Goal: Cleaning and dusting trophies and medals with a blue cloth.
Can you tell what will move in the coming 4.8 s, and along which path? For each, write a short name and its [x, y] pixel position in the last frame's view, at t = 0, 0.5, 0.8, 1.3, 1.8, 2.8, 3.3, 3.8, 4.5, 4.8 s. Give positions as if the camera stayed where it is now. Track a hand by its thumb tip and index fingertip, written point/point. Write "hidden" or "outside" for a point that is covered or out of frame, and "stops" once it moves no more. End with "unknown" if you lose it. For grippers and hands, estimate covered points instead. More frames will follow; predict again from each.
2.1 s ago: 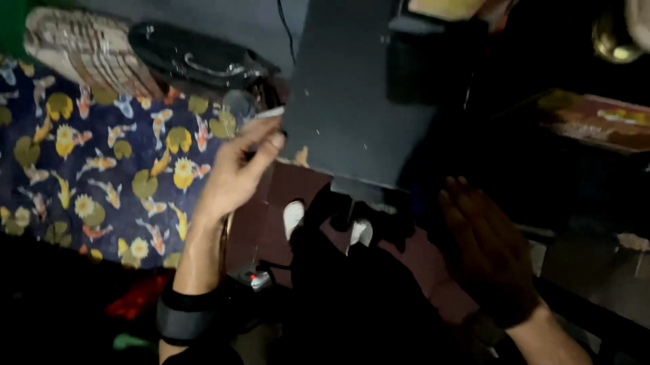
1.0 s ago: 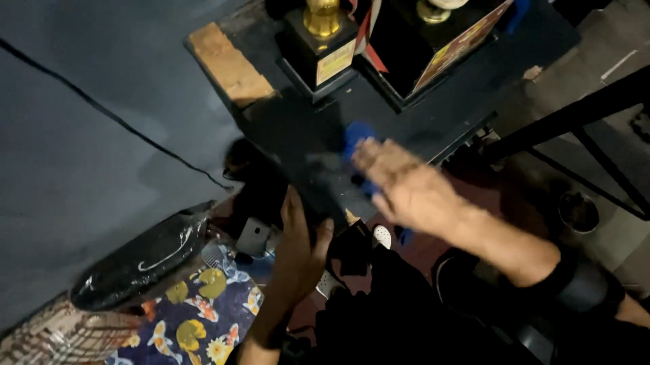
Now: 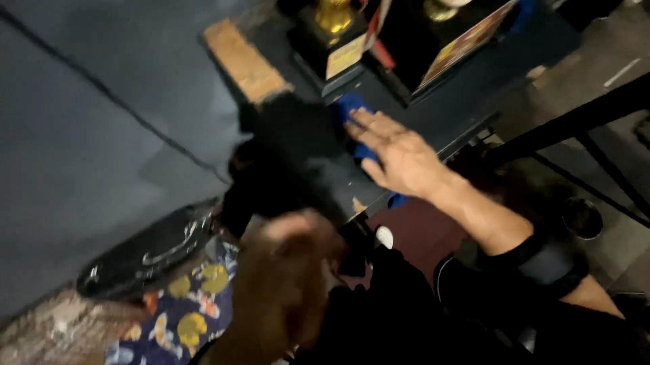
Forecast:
blue cloth: [357, 124] [356, 110] [369, 100] [378, 123] [372, 143] [290, 146] [285, 140] [261, 43] [331, 13] [290, 71]
right hand: [368, 163]/[349, 125] [365, 146]/[347, 110] [378, 139]/[361, 104] [383, 164]/[370, 125] [392, 191]/[368, 147] [314, 200]/[290, 154] [302, 163]/[296, 117] [341, 211]/[345, 185] [342, 210]/[340, 190] [337, 205]/[334, 183]

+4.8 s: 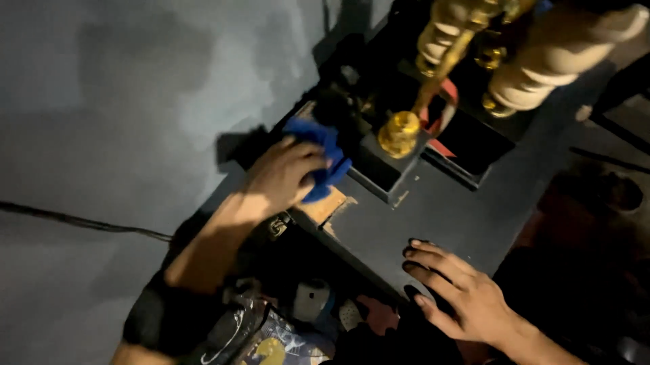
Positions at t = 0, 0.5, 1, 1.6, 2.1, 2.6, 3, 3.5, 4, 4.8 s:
blue cloth: [320, 157] [446, 289] [491, 256] [501, 230] [480, 233] [457, 239] [470, 220] [471, 220] [493, 225] [473, 233]
gold trophy with black base and ribbon: [404, 129] [404, 129] [404, 129] [450, 185] [442, 200] [444, 192] [448, 188] [450, 188] [454, 192] [444, 207]
left hand: [315, 182]/[326, 166] [433, 278]/[418, 239] [411, 174]/[364, 106] [445, 242]/[401, 183] [438, 250]/[396, 193] [443, 245]/[398, 188] [445, 239]/[402, 190] [445, 244]/[401, 190] [452, 250]/[402, 186] [418, 263]/[429, 174]
right hand: [419, 293]/[408, 269] [435, 316]/[453, 246] [506, 250]/[494, 227] [528, 234]/[513, 210] [474, 256]/[471, 224] [463, 258]/[446, 231] [468, 248]/[458, 220] [470, 245]/[455, 221] [492, 253]/[473, 226] [479, 260]/[459, 230]

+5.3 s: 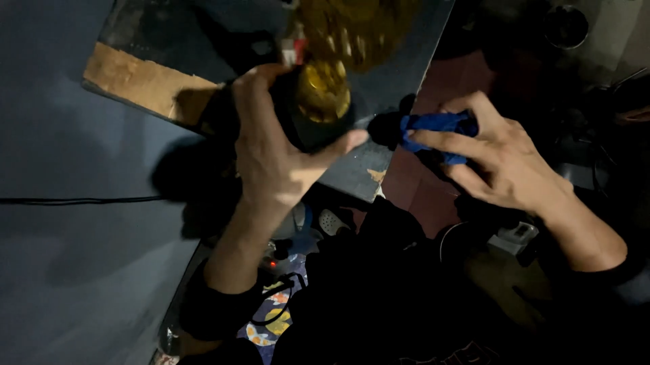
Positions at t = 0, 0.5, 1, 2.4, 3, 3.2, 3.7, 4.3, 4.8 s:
blue cloth: [439, 134] [357, 182] [375, 157] [359, 160] [447, 104] [432, 104] [424, 119] [433, 113] [469, 86]
gold trophy with black base and ribbon: [325, 86] [339, 94] [325, 105] [319, 95] [353, 104] [365, 102] [366, 100] [365, 85] [357, 108]
left hand: [363, 146]/[295, 65] [347, 166]/[287, 91] [336, 167]/[273, 101] [337, 153]/[270, 98] [345, 161]/[309, 84] [380, 160]/[325, 82] [388, 162]/[331, 95] [382, 148]/[323, 80] [370, 168]/[323, 78]
right hand: [440, 167]/[414, 147] [366, 210]/[341, 177] [376, 193]/[353, 162] [370, 188]/[346, 160] [455, 133]/[435, 110] [445, 130]/[415, 116] [443, 139]/[414, 141] [450, 134]/[415, 121] [479, 110]/[454, 88]

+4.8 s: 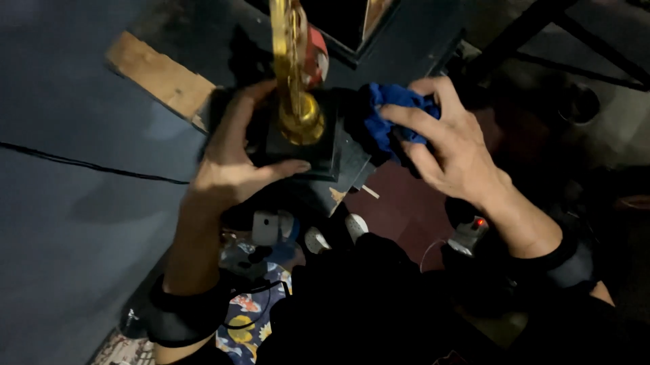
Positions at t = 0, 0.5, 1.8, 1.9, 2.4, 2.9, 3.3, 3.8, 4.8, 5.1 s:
blue cloth: [398, 117] [346, 146] [354, 152] [349, 155] [356, 158] [373, 147] [347, 138] [398, 160] [347, 171] [368, 169]
gold trophy with black base and ribbon: [300, 114] [301, 112] [316, 105] [315, 106] [327, 106] [332, 101] [334, 84] [341, 102] [354, 105] [363, 100]
left hand: [306, 168]/[274, 83] [306, 171]/[274, 88] [318, 156]/[257, 99] [320, 157]/[256, 99] [305, 167]/[273, 96] [312, 162]/[289, 79] [322, 158]/[287, 76] [340, 156]/[292, 86] [325, 166]/[290, 105] [325, 162]/[283, 90]
right hand: [407, 140]/[383, 115] [361, 168]/[340, 145] [351, 195]/[336, 144] [345, 196]/[330, 144] [350, 194]/[340, 151] [372, 179]/[353, 146] [384, 172]/[357, 136] [397, 189]/[381, 147] [352, 187]/[337, 133] [366, 187]/[357, 137]

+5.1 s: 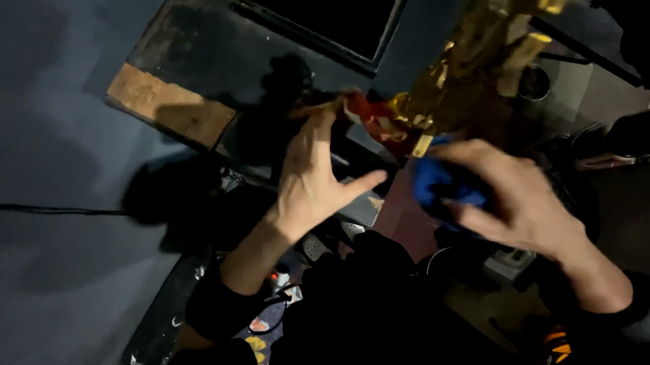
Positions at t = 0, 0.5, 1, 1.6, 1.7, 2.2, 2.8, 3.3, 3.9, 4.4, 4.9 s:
blue cloth: [447, 188] [395, 180] [388, 168] [426, 167] [449, 171] [441, 112] [438, 184] [379, 166] [489, 142] [500, 94] [441, 118]
gold trophy with black base and ribbon: [416, 112] [412, 119] [416, 113] [416, 107] [418, 106] [406, 115] [404, 120] [414, 106] [426, 119] [442, 127] [450, 135]
left hand: [372, 178]/[326, 109] [369, 173]/[347, 89] [366, 167]/[341, 93] [377, 170]/[351, 94] [378, 170]/[350, 95] [378, 177]/[349, 95] [375, 175]/[346, 94] [369, 147]/[350, 103] [391, 176]/[367, 88] [436, 173]/[398, 135] [425, 186]/[401, 140]
right hand: [445, 206]/[430, 155] [425, 202]/[403, 165] [443, 180]/[392, 148] [452, 185]/[434, 148] [457, 179]/[449, 151] [454, 134]/[428, 106] [437, 196]/[415, 176] [405, 191]/[376, 152] [497, 149]/[496, 125] [503, 105]/[513, 81] [451, 153]/[453, 139]

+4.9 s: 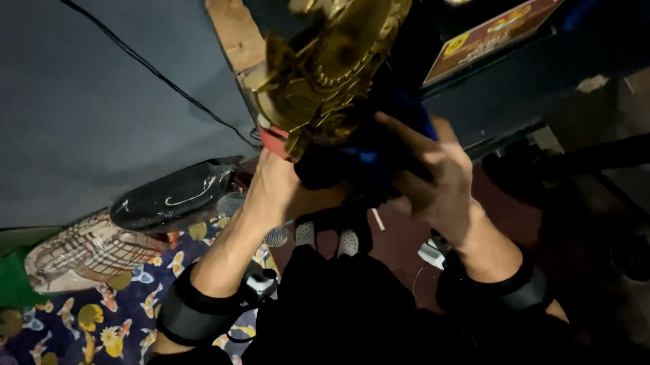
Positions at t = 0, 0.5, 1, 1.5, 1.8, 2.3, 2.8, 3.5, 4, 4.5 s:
blue cloth: [391, 142] [451, 123] [502, 124] [454, 102] [382, 86] [362, 103] [394, 65] [361, 109] [373, 127] [369, 149]
gold trophy with black base and ribbon: [330, 106] [317, 114] [337, 123] [341, 116] [333, 114] [330, 97] [335, 94] [339, 86] [347, 96] [350, 100]
left hand: [343, 186]/[339, 129] [323, 174]/[305, 110] [220, 171]/[212, 103] [274, 123]/[270, 1] [287, 114]/[296, 111] [281, 114]/[284, 95] [280, 103]/[268, 112] [280, 87]/[285, 91] [282, 93]/[290, 111] [286, 97]/[309, 92]
right hand: [383, 176]/[395, 169] [446, 151]/[472, 93] [504, 152]/[534, 95] [442, 113]/[462, 83] [362, 113]/[378, 86] [327, 136]/[358, 107] [348, 96]/[376, 74] [332, 144]/[352, 123] [364, 155]/[369, 128] [357, 187]/[370, 156]

